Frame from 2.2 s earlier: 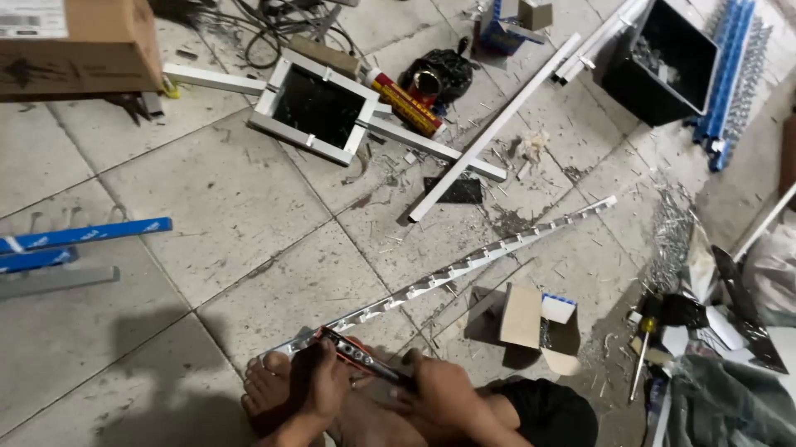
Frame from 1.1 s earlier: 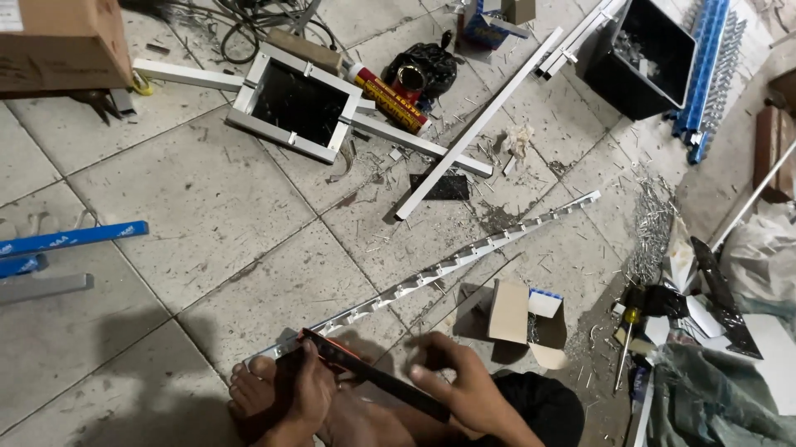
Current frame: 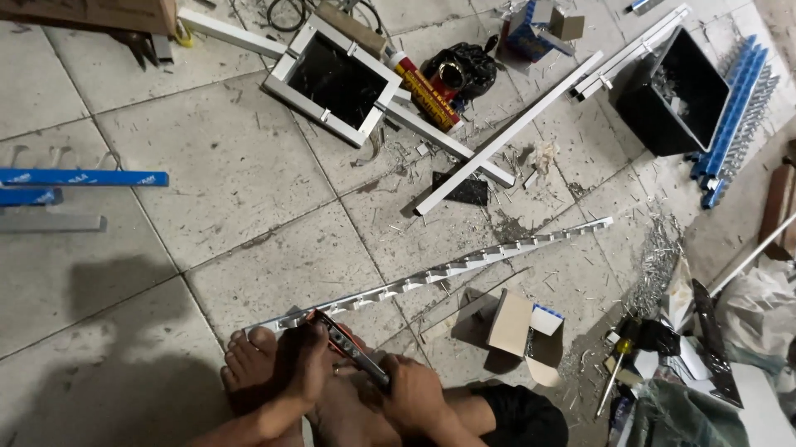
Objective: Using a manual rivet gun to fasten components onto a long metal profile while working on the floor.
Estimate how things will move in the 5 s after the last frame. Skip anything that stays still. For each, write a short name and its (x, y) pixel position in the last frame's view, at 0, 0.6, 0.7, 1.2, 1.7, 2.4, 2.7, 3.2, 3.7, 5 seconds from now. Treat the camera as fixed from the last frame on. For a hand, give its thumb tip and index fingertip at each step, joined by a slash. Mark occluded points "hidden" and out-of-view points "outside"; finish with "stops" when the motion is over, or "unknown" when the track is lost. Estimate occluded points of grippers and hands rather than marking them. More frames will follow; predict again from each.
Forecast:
orange and black rivet gun: (354, 351) (350, 356) (367, 366) (350, 355) (350, 352) (355, 346) (357, 350) (361, 352) (396, 339) (274, 374)
left hand: (320, 325)/(336, 338) (316, 325)/(331, 349) (314, 325)/(340, 335) (316, 327)/(339, 335) (317, 329)/(345, 333) (322, 324)/(333, 335) (320, 322)/(332, 344) (313, 311)/(357, 322) (408, 351)/(413, 320) (312, 381)/(328, 345)
right hand: (369, 386)/(384, 371) (377, 387)/(395, 365) (392, 387)/(399, 368) (355, 391)/(372, 379) (361, 387)/(386, 380) (369, 387)/(376, 383) (373, 382)/(386, 375) (381, 386)/(389, 368) (387, 398)/(387, 373) (535, 340)/(540, 346)

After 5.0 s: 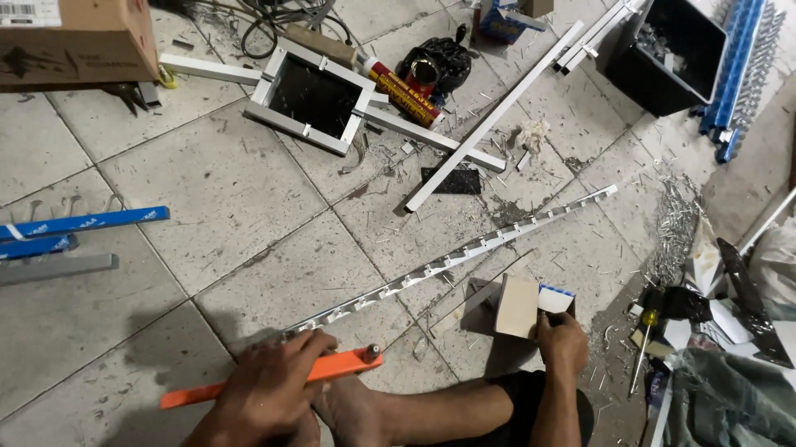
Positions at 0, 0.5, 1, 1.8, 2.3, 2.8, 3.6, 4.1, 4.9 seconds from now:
orange and black rivet gun: (276, 377) (261, 371) (253, 376) (248, 372) (243, 375) (239, 371) (311, 329) (280, 371) (275, 393)
small silver rivet: hidden hidden (364, 331) (359, 326) (354, 327) (343, 324) (353, 314) (358, 309) (366, 335)
left hand: (314, 381)/(326, 345) (310, 370)/(320, 336) (301, 371)/(317, 333) (287, 367)/(311, 323) (282, 373)/(304, 326) (277, 365)/(293, 333) (360, 323)/(360, 295) (336, 380)/(327, 349) (331, 408)/(318, 382)
right hand: (543, 318)/(550, 323) (455, 312)/(455, 309) (374, 329)/(375, 325) (375, 329)/(378, 322) (370, 324)/(371, 320) (352, 332)/(350, 328) (335, 353)/(328, 307) unknown

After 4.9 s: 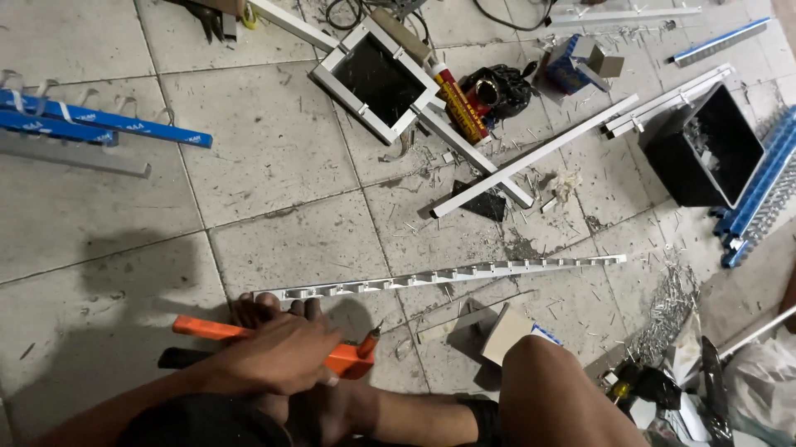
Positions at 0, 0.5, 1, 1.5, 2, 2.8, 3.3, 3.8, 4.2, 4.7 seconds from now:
orange and black rivet gun: (280, 346) (315, 329) (420, 326) (395, 324) (392, 331) (380, 338) (389, 333) stops
long silver metal profile with hooks: (440, 276) (440, 276) (440, 276) (474, 282) (470, 281) (469, 285) (469, 285) (465, 286) (462, 286) (458, 285)
small silver rivet: (379, 324) (383, 274) (391, 267) hidden hidden hidden hidden hidden hidden hidden
left hand: (327, 379)/(321, 351) (362, 346)/(354, 323) (379, 308)/(376, 276) (354, 310)/(353, 294) (333, 304)/(342, 292) (319, 301)/(336, 292) (331, 303)/(343, 297) (322, 299)/(352, 291) stops
right hand: outside/(596, 413) (479, 430)/(468, 324) (397, 347)/(403, 343) (398, 346)/(404, 327) (395, 353)/(404, 329) (384, 361)/(392, 335) (389, 354)/(397, 333) (390, 355)/(399, 334) (388, 351)/(399, 333) (388, 347)/(399, 332)

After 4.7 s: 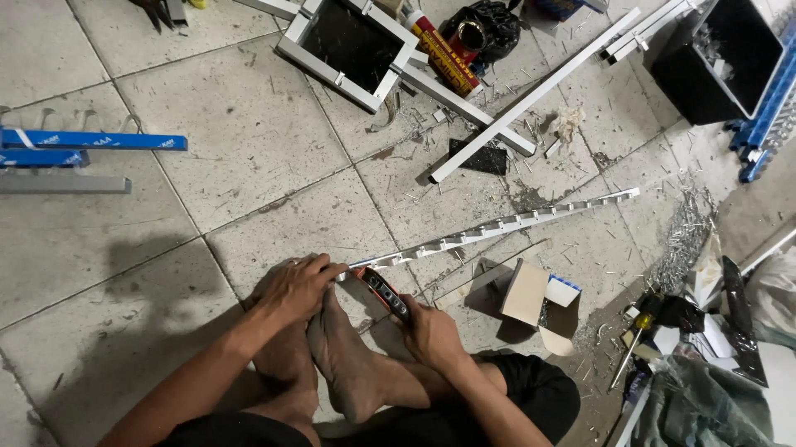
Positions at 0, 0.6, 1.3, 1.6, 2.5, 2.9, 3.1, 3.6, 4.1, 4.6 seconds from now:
orange and black rivet gun: (389, 298) (385, 290) (398, 297) (388, 306) (383, 298) (395, 319) (388, 311) (395, 312) (394, 311) (401, 317)
left hand: (320, 279)/(346, 265) (334, 277)/(336, 269) (326, 277)/(324, 270) (332, 290)/(319, 283) (339, 285)/(358, 281) (354, 267)/(377, 283) (350, 267)/(378, 289) (350, 272)/(386, 292) (357, 276)/(392, 300) (354, 277)/(389, 299)
right hand: (395, 316)/(403, 298) (398, 315)/(404, 303) (413, 330)/(424, 314) (411, 334)/(422, 318) (394, 333)/(410, 331) (425, 350)/(435, 346) (404, 365)/(411, 349) (413, 360)/(434, 358) (404, 351)/(419, 352) (435, 363)/(443, 325)

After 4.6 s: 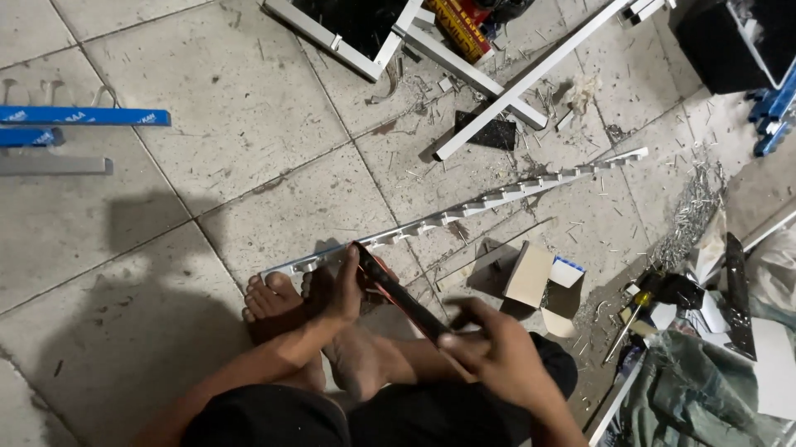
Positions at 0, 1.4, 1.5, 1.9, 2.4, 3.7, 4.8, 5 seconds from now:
orange and black rivet gun: (400, 296) (390, 287) (390, 287) (392, 297) (380, 282) (386, 283) (418, 283) (396, 318)
left hand: (351, 253)/(388, 275) (360, 252)/(370, 287) (356, 254)/(376, 279) (347, 257)/(380, 274) (353, 257)/(364, 265) (353, 259)/(373, 267) (421, 313)/(433, 269) (418, 333)/(418, 314)
right hand: (436, 344)/(444, 304) (400, 324)/(412, 321) (398, 319)/(410, 318) (427, 333)/(438, 317) (394, 326)/(407, 314) (397, 317)/(410, 313) (526, 336)/(531, 294) (555, 284)/(565, 285)

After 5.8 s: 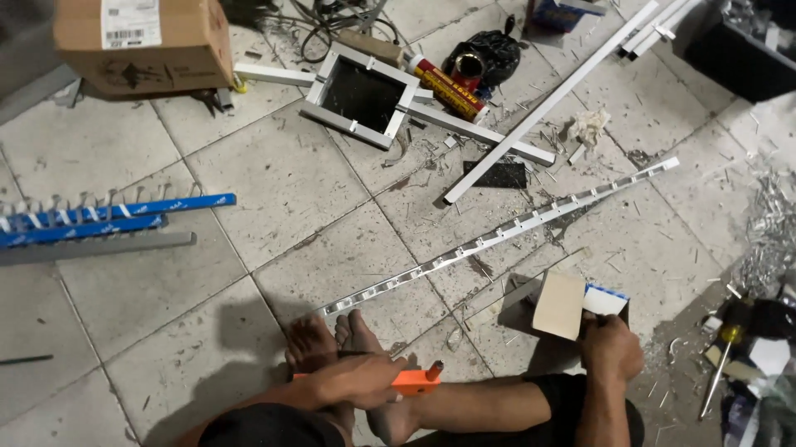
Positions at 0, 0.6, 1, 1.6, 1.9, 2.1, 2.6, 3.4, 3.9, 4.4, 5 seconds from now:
orange and black rivet gun: (371, 382) (337, 329) (325, 312) (331, 339) (329, 339) (328, 343) (339, 333) (467, 315) (478, 305) (416, 324) (407, 321)
long silver metal profile with hooks: (489, 240) (489, 240) (489, 240) (489, 240) (489, 240) (489, 240) (489, 240) (489, 240) (469, 267) (453, 271) (426, 266)
small silver rivet: hidden (591, 326) (451, 318) (419, 318) (417, 328) (414, 329) (435, 305) (502, 256) hidden hidden hidden
left hand: (392, 394)/(396, 366) (371, 341)/(373, 324) (357, 304)/(361, 298) (364, 343)/(363, 324) (357, 336)/(364, 322) (355, 337)/(366, 323) (380, 334)/(383, 310) (440, 311)/(434, 280) (393, 305)/(391, 301) (375, 317)/(373, 311) (378, 322)/(369, 310)
right hand: (591, 318)/(599, 327) (618, 325)/(620, 341) (463, 320)/(461, 314) (423, 326)/(422, 319) (427, 333)/(424, 330) (422, 334)/(421, 334) (410, 348)/(413, 302) (447, 302)/(452, 308) (458, 319)/(463, 320) (417, 346)/(434, 344) (425, 344)/(430, 326)

